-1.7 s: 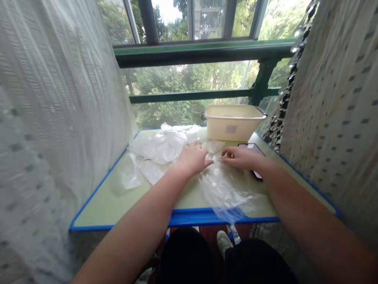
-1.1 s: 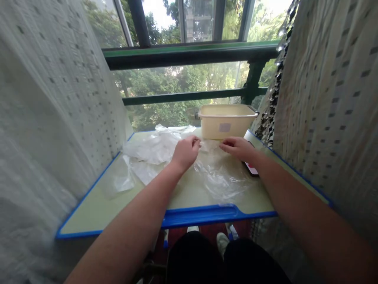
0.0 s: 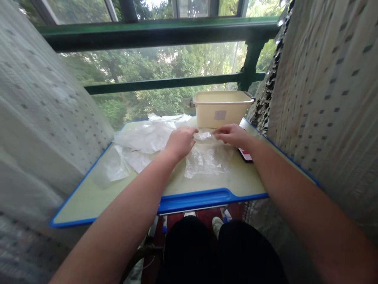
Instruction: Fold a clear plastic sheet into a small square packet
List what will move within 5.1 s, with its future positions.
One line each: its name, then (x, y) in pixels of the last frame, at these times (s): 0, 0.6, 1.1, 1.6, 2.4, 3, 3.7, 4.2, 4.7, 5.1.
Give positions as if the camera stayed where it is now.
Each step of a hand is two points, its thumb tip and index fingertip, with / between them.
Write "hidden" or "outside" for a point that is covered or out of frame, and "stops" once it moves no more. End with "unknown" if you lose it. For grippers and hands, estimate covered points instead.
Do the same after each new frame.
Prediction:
clear plastic sheet: (207, 158) (216, 164) (217, 165) (220, 165) (210, 162) (211, 167) (212, 165) (212, 167) (209, 172) (213, 175)
black smartphone: (245, 153) (245, 153) (245, 153) (248, 147) (251, 139) stops
pile of white plastic sheets: (148, 140) (148, 140) (148, 140) (148, 140) (148, 140) (143, 135) (140, 140) (149, 133) stops
left hand: (194, 141)/(197, 133) (196, 149)/(198, 146) (202, 142)/(200, 142) (202, 154)/(203, 150) (195, 150)/(189, 143) (178, 140)/(175, 138) (152, 161)/(137, 153) (138, 133)/(129, 130) (196, 147)/(193, 151) (186, 122)/(190, 130)
right hand: (216, 137)/(213, 135) (218, 138)/(218, 140) (221, 118)/(216, 123) (232, 141)/(242, 128) (216, 149)/(214, 144) (214, 158)/(210, 147) (214, 159)/(210, 148) (212, 155)/(210, 146) (213, 156)/(208, 148) (210, 137)/(214, 147)

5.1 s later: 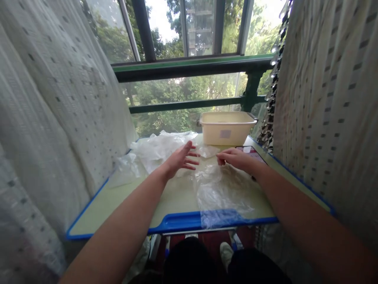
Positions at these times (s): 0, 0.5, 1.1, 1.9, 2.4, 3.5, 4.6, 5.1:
clear plastic sheet: (220, 193) (215, 193) (212, 194) (216, 186) (215, 182) (217, 185) stops
left hand: (195, 142)/(198, 148) (200, 162)/(200, 163) (202, 159)/(200, 165) (199, 171)/(200, 164) (196, 159)/(200, 154) (215, 177)/(213, 166) (220, 177)/(220, 177) (215, 175)/(216, 169)
right hand: (216, 156)/(220, 165) (216, 173)/(210, 169) (224, 170)/(225, 164) (222, 154)/(219, 155) (230, 164)/(233, 163) (228, 158)/(220, 154) (223, 171)/(225, 168) (229, 173)/(230, 170)

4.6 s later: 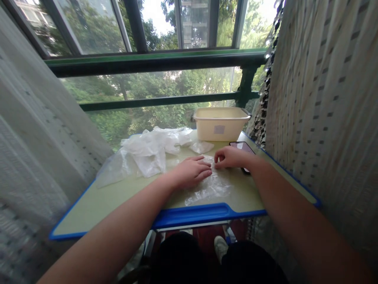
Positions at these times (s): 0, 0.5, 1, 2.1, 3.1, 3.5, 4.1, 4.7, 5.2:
left hand: (212, 173)/(213, 173) (207, 171)/(209, 165) (201, 169)/(204, 169) (195, 166)/(198, 166) (210, 176)/(209, 173) (211, 177)/(210, 171) (209, 171)/(207, 172) (210, 172)/(210, 168) (200, 162)/(208, 161)
right hand: (216, 167)/(218, 164) (222, 169)/(223, 166) (219, 163)/(214, 161) (213, 164)/(223, 165) (212, 160)/(211, 160) (216, 171)/(214, 170) (214, 171)/(224, 172) (220, 178)/(234, 177) (210, 152)/(209, 152)

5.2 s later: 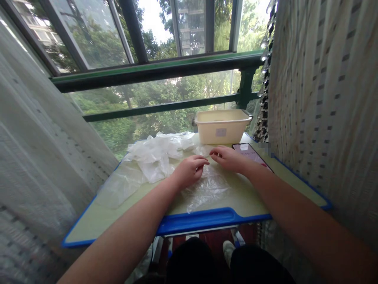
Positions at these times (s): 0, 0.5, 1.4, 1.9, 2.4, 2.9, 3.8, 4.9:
clear plastic sheet: (207, 188) (201, 184) (208, 183) (214, 187) stops
left hand: (202, 167)/(210, 166) (173, 163)/(170, 163) (185, 161)/(191, 149) (194, 162)/(198, 148) (197, 163)/(199, 146) (199, 165)/(204, 140) (194, 178)/(197, 163) (195, 173)/(193, 175)
right hand: (211, 156)/(210, 156) (212, 159)/(210, 149) (208, 162)/(207, 157) (206, 164)/(203, 160) (204, 162)/(203, 157) (203, 163)/(201, 162) (210, 165)/(207, 166) (209, 163)/(206, 163)

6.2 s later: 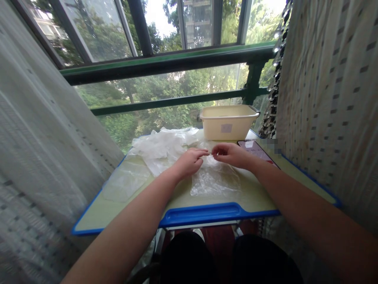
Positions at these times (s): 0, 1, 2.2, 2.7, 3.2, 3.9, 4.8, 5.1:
clear plastic sheet: (214, 176) (217, 177) (218, 177) (215, 171) (214, 171) (212, 171) stops
left hand: (200, 160)/(210, 155) (208, 165)/(208, 154) (208, 160)/(198, 164) (203, 158)/(201, 156) (200, 158)/(202, 157) (202, 165)/(204, 160) (201, 160)/(199, 162) (199, 162)/(197, 161)
right hand: (214, 158)/(212, 156) (216, 158)/(211, 156) (216, 162)/(217, 157) (214, 159)/(216, 155) (214, 159)/(212, 155) (215, 160)/(211, 160) (216, 165)/(211, 162) (214, 159)/(213, 160)

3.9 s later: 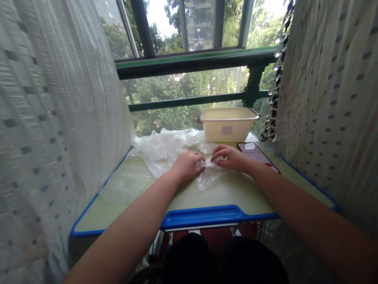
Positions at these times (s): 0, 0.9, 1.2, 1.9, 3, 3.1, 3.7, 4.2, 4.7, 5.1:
clear plastic sheet: (213, 172) (208, 171) (210, 171) (209, 166) (209, 167) (209, 167) (207, 165) (209, 168) stops
left hand: (203, 166)/(205, 161) (202, 161)/(199, 163) (200, 163)/(197, 162) (196, 158)/(195, 157) (201, 162)/(199, 163) (201, 163)/(199, 164) (193, 159)/(198, 158) (197, 166)/(196, 164) stops
right hand: (216, 162)/(211, 161) (217, 167)/(212, 163) (214, 160)/(213, 161) (218, 158)/(214, 153) (215, 166)/(210, 156) (216, 163)/(212, 159) (217, 160)/(209, 154) (219, 160)/(212, 161) (222, 156)/(215, 160) (217, 149)/(217, 156)

